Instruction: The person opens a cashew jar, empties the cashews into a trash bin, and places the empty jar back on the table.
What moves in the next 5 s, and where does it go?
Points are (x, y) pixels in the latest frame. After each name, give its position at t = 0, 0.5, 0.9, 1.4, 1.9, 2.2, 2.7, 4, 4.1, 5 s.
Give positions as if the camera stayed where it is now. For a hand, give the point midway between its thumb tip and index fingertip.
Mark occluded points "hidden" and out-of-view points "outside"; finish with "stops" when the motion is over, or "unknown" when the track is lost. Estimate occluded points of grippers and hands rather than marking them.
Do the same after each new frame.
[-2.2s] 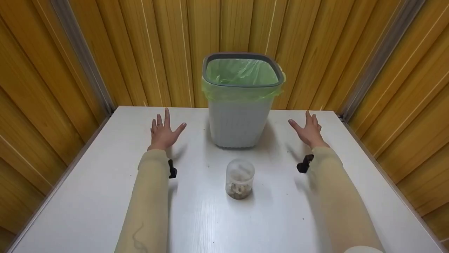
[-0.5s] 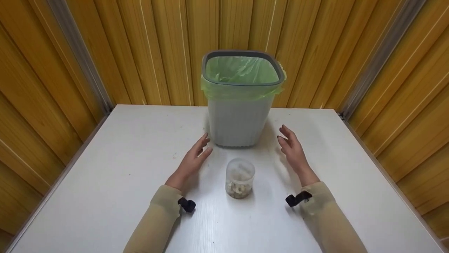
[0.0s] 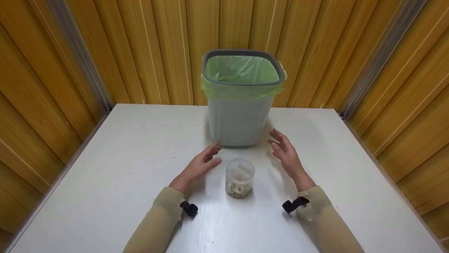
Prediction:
clear plastic cashew jar: (239, 182) (239, 182) (239, 182) (239, 181) (239, 182) (238, 181) (236, 175) (231, 168) stops
left hand: (224, 152) (235, 168) (239, 176) (243, 179) (243, 180) (242, 179) (240, 174) stops
right hand: (277, 138) (270, 142) (264, 146) (257, 151) (253, 155) (251, 157) (247, 162) (243, 165) stops

